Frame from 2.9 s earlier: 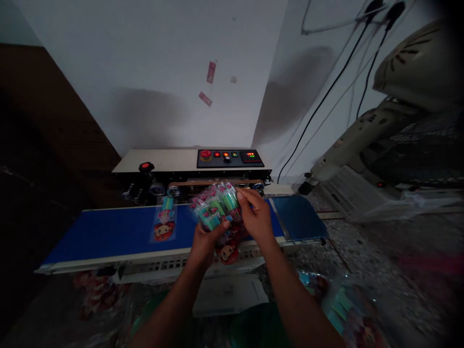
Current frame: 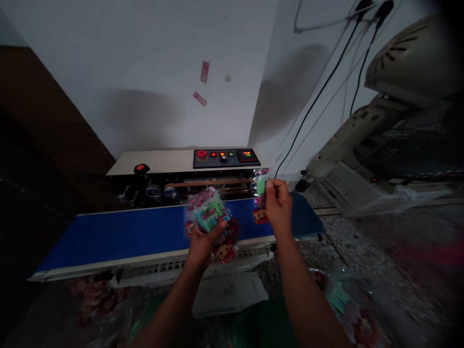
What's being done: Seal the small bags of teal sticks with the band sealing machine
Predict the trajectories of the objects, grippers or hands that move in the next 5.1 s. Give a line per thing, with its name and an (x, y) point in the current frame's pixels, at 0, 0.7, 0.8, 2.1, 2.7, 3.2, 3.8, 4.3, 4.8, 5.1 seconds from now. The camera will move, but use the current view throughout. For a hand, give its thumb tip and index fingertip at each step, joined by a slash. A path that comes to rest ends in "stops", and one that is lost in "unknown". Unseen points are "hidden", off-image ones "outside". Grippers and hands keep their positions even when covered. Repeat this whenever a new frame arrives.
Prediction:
small bag of teal sticks: (260, 197) (239, 216) hidden hidden hidden hidden hidden hidden hidden hidden
small bag of teal sticks: hidden hidden hidden (253, 209) (182, 220) (182, 220) hidden hidden hidden hidden
small bag of teal sticks: hidden hidden hidden hidden (233, 198) (273, 203) (222, 211) (155, 221) (155, 221) hidden
small bag of teal sticks: hidden hidden hidden hidden hidden hidden hidden (239, 203) (249, 199) (275, 204)
right hand: (271, 186)/(266, 185) (243, 198)/(237, 197) (234, 206)/(227, 206) (256, 190)/(257, 186) (244, 194)/(236, 188) (280, 197)/(278, 200) (234, 204)/(228, 203) (245, 199)/(245, 200) (262, 194)/(260, 198) (282, 189)/(282, 194)

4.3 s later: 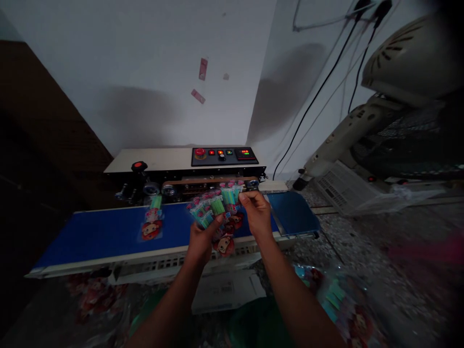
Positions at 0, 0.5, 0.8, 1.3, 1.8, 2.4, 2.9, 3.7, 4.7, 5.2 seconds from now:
bunch of small bags of teal sticks: (212, 216) (210, 216) (208, 216) (209, 217) (207, 217) (214, 218) (211, 213) (206, 214) (206, 216) (202, 215)
small bag of teal sticks: (236, 200) (246, 197) (272, 202) (255, 205) (208, 211) (122, 222) hidden hidden hidden hidden
small bag of teal sticks: hidden (230, 202) (229, 204) (231, 205) (251, 192) (256, 198) (213, 205) (100, 225) hidden hidden
small bag of teal sticks: hidden hidden hidden hidden hidden hidden (224, 205) (226, 206) (254, 201) (210, 208)
small bag of teal sticks: hidden hidden hidden hidden hidden hidden hidden hidden (230, 213) (234, 197)
left hand: (222, 218)/(219, 209) (223, 217)/(219, 209) (220, 218)/(217, 211) (220, 218)/(218, 212) (219, 217)/(216, 211) (223, 219)/(218, 214) (219, 216)/(215, 208) (219, 216)/(213, 209) stops
right hand: (242, 196)/(242, 198) (259, 191)/(257, 196) (279, 187)/(279, 192) (261, 186)/(262, 188) (263, 186)/(258, 186) (262, 192)/(263, 190) (231, 203)/(224, 198) (236, 201)/(232, 201) (262, 193)/(261, 193) (244, 196)/(238, 194)

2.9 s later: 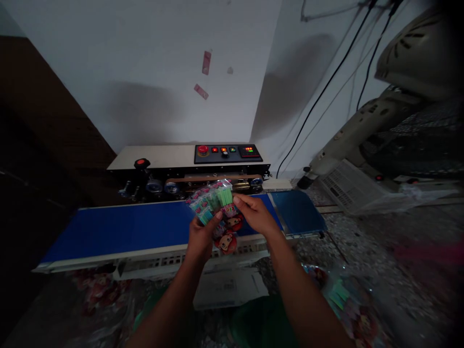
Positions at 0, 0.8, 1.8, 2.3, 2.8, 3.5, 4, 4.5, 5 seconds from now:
bunch of small bags of teal sticks: (214, 211) (209, 212) (209, 214) (204, 213) (211, 214) (207, 215) (212, 216) (208, 215) (215, 218)
small bag of teal sticks: (217, 203) (103, 223) hidden hidden hidden hidden hidden hidden hidden
small bag of teal sticks: (227, 203) (230, 204) (258, 200) (213, 206) (145, 216) hidden hidden hidden hidden
small bag of teal sticks: hidden hidden (233, 212) (238, 195) (270, 198) (207, 207) (139, 216) (139, 216) hidden
small bag of teal sticks: hidden hidden hidden hidden hidden (264, 186) (261, 199) (217, 205) (151, 215)
small bag of teal sticks: hidden hidden hidden hidden hidden hidden hidden (250, 192) (269, 197)
right hand: (235, 201)/(227, 196) (240, 199)/(236, 199) (266, 191)/(265, 191) (248, 194)/(242, 192) (275, 192)/(274, 194) (273, 185)/(266, 185) (269, 193)/(269, 194) (260, 190)/(254, 193) (275, 193)/(275, 195)

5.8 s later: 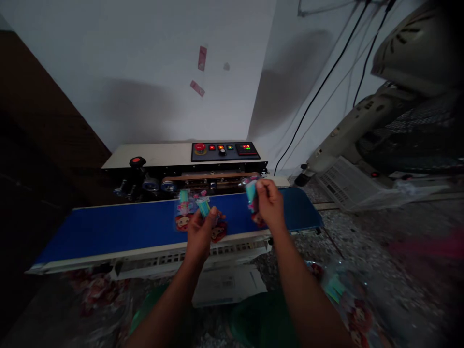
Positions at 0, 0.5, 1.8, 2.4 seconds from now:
bunch of small bags of teal sticks: (207, 213) (216, 214) (250, 207) (250, 207)
small bag of teal sticks: (253, 200) (261, 194) (110, 225) hidden
left hand: (216, 210)/(216, 211) (226, 215)/(226, 215) (238, 224)/(236, 215) outside/(335, 330)
right hand: (261, 186)/(255, 186) (269, 185)/(271, 180) (289, 197)/(285, 194) unknown

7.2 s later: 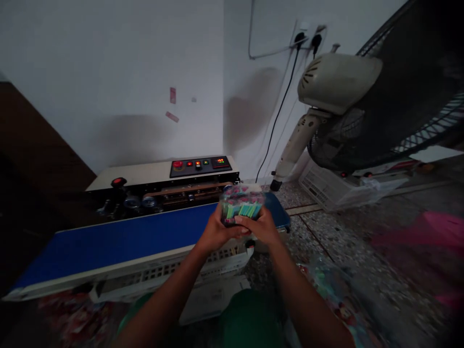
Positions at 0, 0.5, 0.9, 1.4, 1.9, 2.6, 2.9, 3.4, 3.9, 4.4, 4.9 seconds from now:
bunch of small bags of teal sticks: (241, 206) (199, 205) (180, 205) (182, 208) (187, 209) (179, 207) (180, 207) (185, 209) (187, 208) (184, 208) (188, 211)
small bag of teal sticks: hidden (218, 199) (209, 197) (243, 204) (227, 206) (158, 224) (158, 224) (158, 224) hidden hidden hidden
small bag of teal sticks: hidden hidden hidden hidden hidden (199, 202) (207, 197) (249, 204) (210, 210) stops
small bag of teal sticks: hidden hidden hidden hidden hidden hidden hidden hidden hidden (194, 206) (230, 196)
left hand: (247, 231)/(237, 206) (208, 223)/(200, 207) (196, 214)/(191, 208) (197, 217)/(194, 213) (201, 220)/(196, 214) (196, 215)/(191, 208) (197, 215)/(192, 209) (199, 219)/(193, 213) (201, 219)/(195, 211) (201, 219)/(195, 210) (200, 221)/(194, 214)
right hand: (237, 218)/(239, 205) (215, 201)/(211, 202) (211, 199)/(206, 196) (244, 194)/(252, 191) (230, 193)/(236, 188) (205, 196)/(202, 194) (215, 192)/(211, 191) (254, 195)/(253, 195) (219, 192)/(217, 193) (197, 201)/(197, 202) (246, 185)/(246, 187)

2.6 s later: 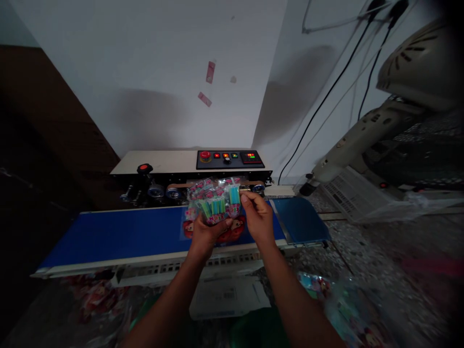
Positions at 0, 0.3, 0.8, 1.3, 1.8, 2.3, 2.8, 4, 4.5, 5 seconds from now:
bunch of small bags of teal sticks: (212, 206) (214, 206) (217, 208) (219, 207) (217, 207) (221, 210) (223, 210) (218, 208) (221, 208) (216, 211)
small bag of teal sticks: (235, 202) (244, 198) (282, 208) (245, 213) (245, 213) (245, 213) hidden hidden hidden hidden
small bag of teal sticks: hidden hidden hidden hidden (232, 208) (279, 203) (259, 206) (111, 226) hidden hidden
small bag of teal sticks: hidden hidden hidden hidden hidden hidden hidden (276, 209) (249, 212) (249, 212)
small bag of teal sticks: hidden hidden hidden hidden hidden hidden hidden hidden (236, 207) (278, 202)
right hand: (246, 197)/(239, 194) (257, 194)/(249, 191) (291, 199)/(288, 198) (261, 194)/(254, 193) (240, 204)/(239, 204) (287, 188)/(285, 190) (265, 194)/(267, 193) (286, 194)/(285, 194) (257, 191)/(252, 192) (288, 194)/(281, 196)

